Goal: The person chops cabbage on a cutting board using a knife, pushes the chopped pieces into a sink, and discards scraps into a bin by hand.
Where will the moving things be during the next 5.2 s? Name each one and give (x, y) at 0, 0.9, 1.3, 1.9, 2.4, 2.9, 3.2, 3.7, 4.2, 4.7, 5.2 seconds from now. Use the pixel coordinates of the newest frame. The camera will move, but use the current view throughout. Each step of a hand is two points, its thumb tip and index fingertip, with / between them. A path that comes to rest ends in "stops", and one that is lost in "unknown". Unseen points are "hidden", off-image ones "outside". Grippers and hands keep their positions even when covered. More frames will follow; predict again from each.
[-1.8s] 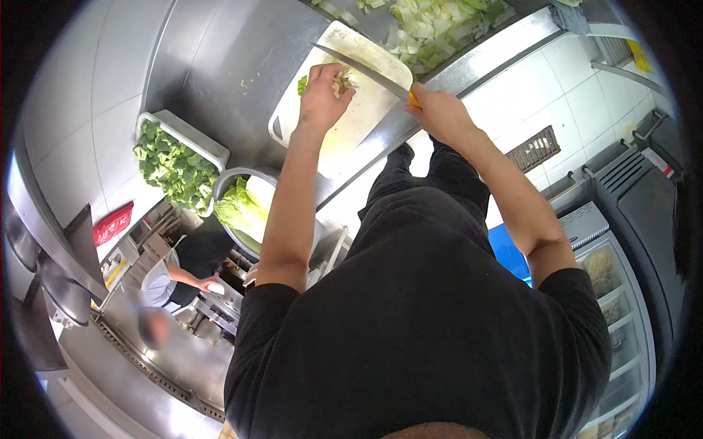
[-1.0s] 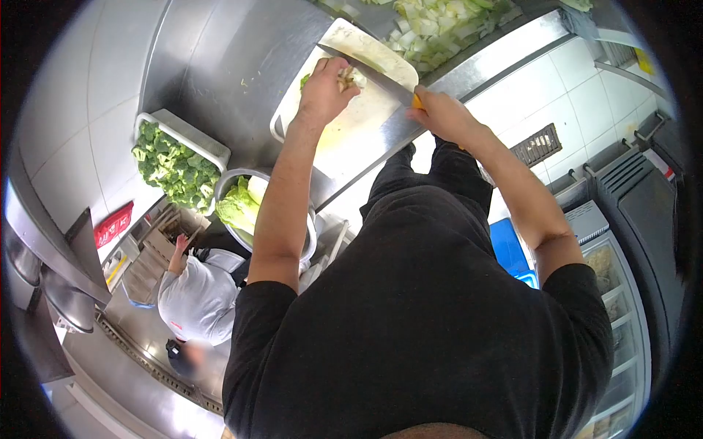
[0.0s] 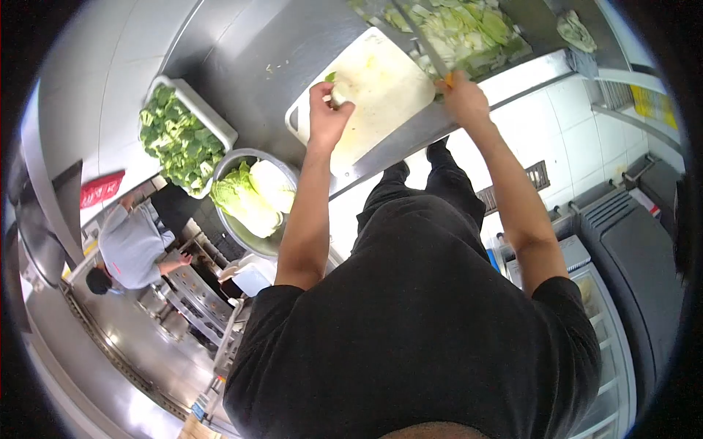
kitchen knife with orange handle: (429, 50) (395, 112) (379, 105) (379, 108) (371, 115) (375, 119) (374, 120) (373, 120) (386, 108) (404, 101) (398, 82)
cabbage core stub: (338, 94) (310, 93) (257, 242) (306, 269) (250, 290) hidden hidden hidden hidden hidden hidden
large green napa cabbage: (245, 204) (245, 204) (245, 204) (245, 204) (245, 204) (245, 204) (241, 198) (233, 207) (258, 141) (344, 84) (348, 84)
left hand: (353, 104)/(332, 85) (315, 92)/(310, 88) (244, 233)/(242, 229) (297, 275)/(299, 272) (250, 297)/(251, 292) (230, 275)/(231, 275) (260, 219)/(228, 221) (252, 225)/(227, 220) (258, 174)/(262, 155) (376, 101)/(314, 97) (328, 85)/(306, 85)
right hand: (438, 82)/(454, 80) (419, 144)/(436, 136) (406, 127)/(415, 118) (400, 134)/(411, 129) (393, 140)/(402, 138) (389, 147)/(401, 144) (386, 147)/(400, 146) (385, 150)/(401, 149) (402, 142)/(416, 143) (415, 122)/(424, 113) (415, 113)/(431, 107)

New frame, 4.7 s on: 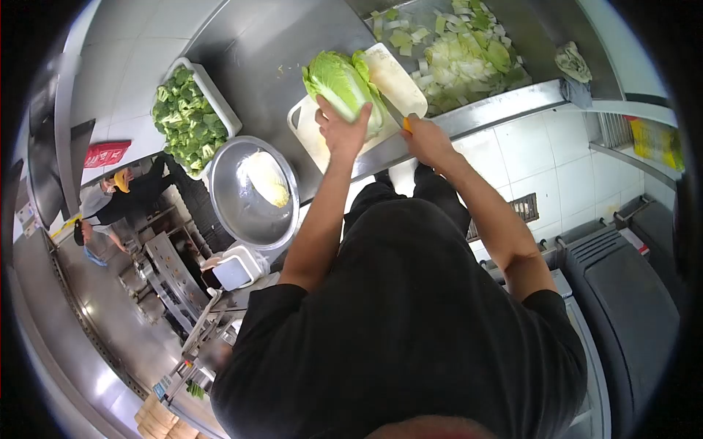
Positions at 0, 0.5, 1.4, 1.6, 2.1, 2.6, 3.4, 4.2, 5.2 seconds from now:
kitchen knife with orange handle: (395, 112) (390, 92) (349, 103) (353, 100) (372, 126) (364, 118) (361, 111) (368, 121) (410, 144)
large green napa cabbage: (344, 91) (348, 92) (346, 85) (344, 83) (350, 87) (350, 91) (349, 93) (361, 88) (357, 86)
napa cabbage half: hidden hidden hidden hidden hidden hidden hidden (307, 112) (279, 96)
left hand: (370, 109)/(315, 99) (329, 90)/(310, 87) (329, 88)/(311, 87) (326, 88)/(307, 88) (330, 88)/(313, 88) (329, 91)/(312, 88) (357, 111)/(315, 106) (310, 114)/(291, 100) (369, 99)/(328, 81)
right hand: (403, 132)/(413, 125) (401, 122)/(417, 118) (359, 117)/(369, 113) (365, 124)/(367, 117) (384, 157)/(393, 149) (382, 151)/(393, 148) (380, 149)/(389, 147) (385, 153)/(395, 151) (421, 182)/(433, 179)

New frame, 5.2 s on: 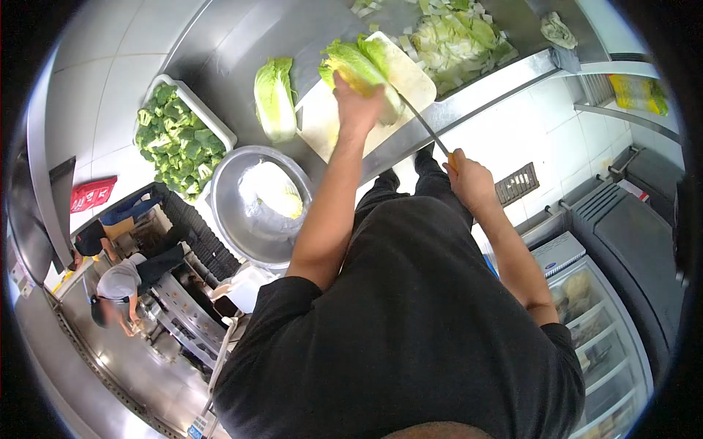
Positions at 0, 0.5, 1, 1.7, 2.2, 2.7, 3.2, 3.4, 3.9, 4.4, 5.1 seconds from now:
kitchen knife with orange handle: (428, 128) (419, 149) (457, 131) (431, 114) (421, 114) (390, 91) (432, 79) (451, 79) (427, 74) (423, 99) (413, 102)
large green napa cabbage: (360, 77) (333, 107) (364, 99) (373, 100) (372, 104) (366, 106) (345, 126) stops
bunch of green cabbage leaf tips: hidden hidden hidden hidden (400, 78) (400, 78) (404, 79) (404, 80) (357, 79) (235, 293) (253, 291)
left hand: (381, 87)/(332, 74) (328, 98)/(306, 101) (375, 105)/(352, 77) (391, 102)/(377, 86) (390, 96)/(381, 86) (391, 100)/(381, 91) (415, 92)/(388, 57) (408, 91)/(400, 76) (373, 81)/(360, 76) (236, 286)/(235, 283) (250, 288)/(251, 289)
right hand: (447, 165)/(457, 161) (446, 172)/(455, 165) (475, 169)/(487, 168) (453, 156)/(464, 153) (445, 149)/(451, 146) (412, 122)/(418, 119) (452, 117)/(464, 115) (469, 115)/(481, 114) (452, 106)/(463, 107) (446, 126)/(456, 124) (433, 146)/(440, 146)

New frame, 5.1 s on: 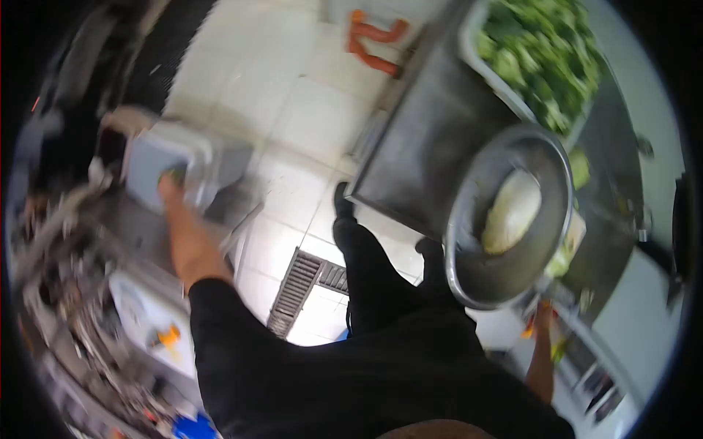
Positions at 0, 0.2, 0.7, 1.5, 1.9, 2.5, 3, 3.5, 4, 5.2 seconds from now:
kitchen knife with orange handle: (561, 274) (562, 275) (565, 276) (562, 303) (582, 298) (576, 283) (572, 261) (581, 287) (573, 281) (573, 289)
large green napa cabbage: (561, 259) (561, 259) (561, 259) (568, 252) (580, 265) (574, 253) (571, 252) (573, 254) (570, 251) (567, 246)
gray swing bin lid: (154, 172) (144, 178) (230, 301) hidden hidden hidden hidden hidden hidden hidden
left hand: (170, 166)/(168, 167) (182, 183)/(181, 183) (291, 221)/(241, 195) (561, 267)/(580, 246) (578, 275)/(592, 263) (579, 259)/(583, 252) (577, 258)/(582, 250) (578, 259)/(583, 252) (576, 255)/(581, 250) (574, 249)/(577, 246)
right hand: (539, 299)/(538, 301) (531, 296)/(533, 300) (550, 297)/(549, 302) (548, 323)/(543, 325) (569, 317)/(568, 317) (564, 307)/(563, 306) (563, 277)/(562, 278) (569, 310)/(569, 310) (562, 305)/(561, 304) (560, 316)/(560, 315)

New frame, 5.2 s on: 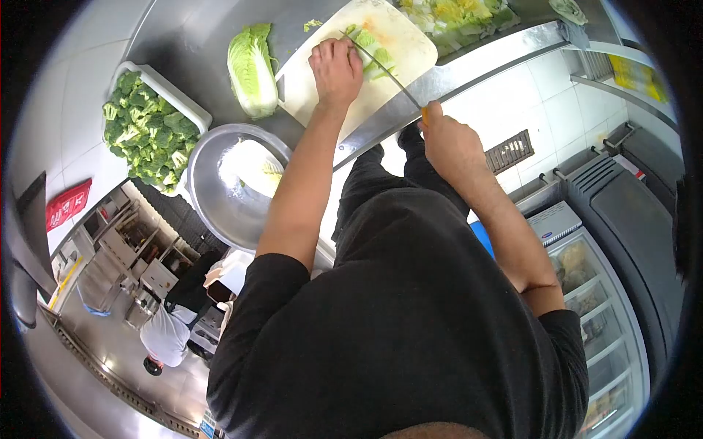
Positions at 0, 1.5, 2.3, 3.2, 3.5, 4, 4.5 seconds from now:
kitchen knife with orange handle: (398, 83) (377, 87) (354, 62) (407, 65) (401, 74) (376, 55) (401, 53)
large green napa cabbage: (349, 63) (338, 71) (333, 69) (363, 49) (364, 51) (362, 53) (350, 49)
left hand: (354, 52)/(351, 45) (344, 78)/(333, 53) (346, 80)/(335, 54) (363, 56)/(354, 37) (362, 56)/(360, 37) (363, 59)/(359, 40) (362, 63)/(349, 36)
right hand: (427, 128)/(437, 122) (406, 131)/(419, 125) (370, 90)/(383, 85) (418, 99)/(432, 103) (415, 109)/(429, 109) (383, 85)/(396, 84) (418, 85)/(430, 83)

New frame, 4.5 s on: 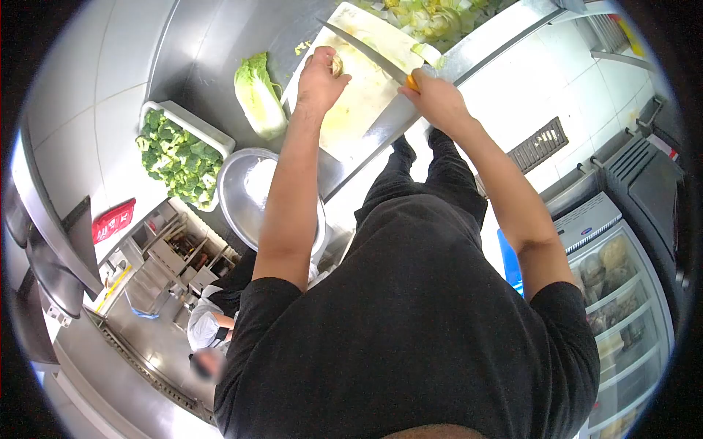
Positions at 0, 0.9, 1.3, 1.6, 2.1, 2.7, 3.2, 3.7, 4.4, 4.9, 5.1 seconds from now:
kitchen knife with orange handle: (380, 60) (357, 65) (351, 67) (353, 67) (423, 20) (363, 77) (376, 67) (360, 84) (380, 84) (373, 88) (390, 77)
large green napa cabbage: (334, 66) (330, 65) (332, 69) (325, 69) (297, 91) (239, 193) (306, 276) (272, 296) hidden hidden hidden
napa cabbage half: (259, 95) (259, 95) (259, 95) (259, 95) (259, 95) (259, 95) (259, 95) (259, 95) (259, 95) (259, 89) (268, 72)
left hand: (348, 77)/(331, 54) (342, 76)/(331, 52) (342, 80)/(329, 58) (337, 81)/(323, 60) (310, 94)/(294, 74) (223, 194)/(224, 174) (302, 282)/(300, 276) (273, 301)/(279, 296) (212, 250)/(208, 251) (272, 90)/(238, 88) (282, 79)/(243, 62)
right hand: (402, 89)/(417, 84) (373, 90)/(389, 86) (367, 96)/(382, 92) (371, 94)/(385, 87) (443, 47)/(460, 45) (392, 103)/(411, 95) (404, 92)/(419, 84) (386, 106)/(408, 102) (403, 115)/(424, 111) (398, 116)/(417, 110) (412, 108)/(428, 102)

